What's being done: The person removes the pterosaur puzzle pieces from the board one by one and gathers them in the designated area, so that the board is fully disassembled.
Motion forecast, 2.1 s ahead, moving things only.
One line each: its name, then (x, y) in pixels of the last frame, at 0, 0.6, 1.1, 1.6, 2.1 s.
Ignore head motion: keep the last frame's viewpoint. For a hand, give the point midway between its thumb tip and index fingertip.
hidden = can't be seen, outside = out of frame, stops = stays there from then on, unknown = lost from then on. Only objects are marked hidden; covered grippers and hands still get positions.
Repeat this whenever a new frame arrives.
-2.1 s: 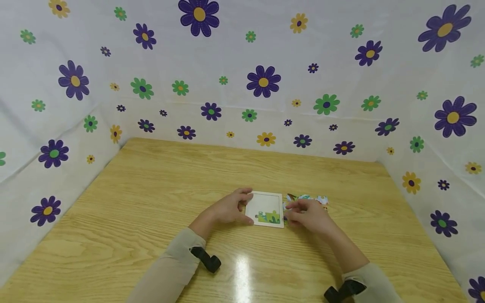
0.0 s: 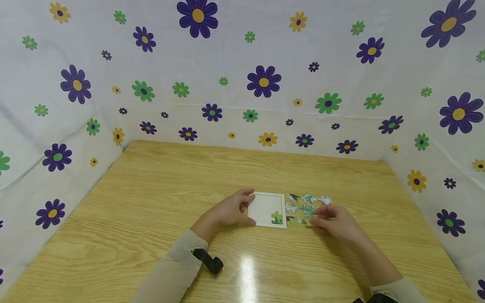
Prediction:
green corner puzzle piece with dark leaves: (277, 218) (277, 218) (277, 218) (278, 217) (301, 215)
right hand: (310, 217) (311, 221) (282, 212) (279, 213) (304, 208)

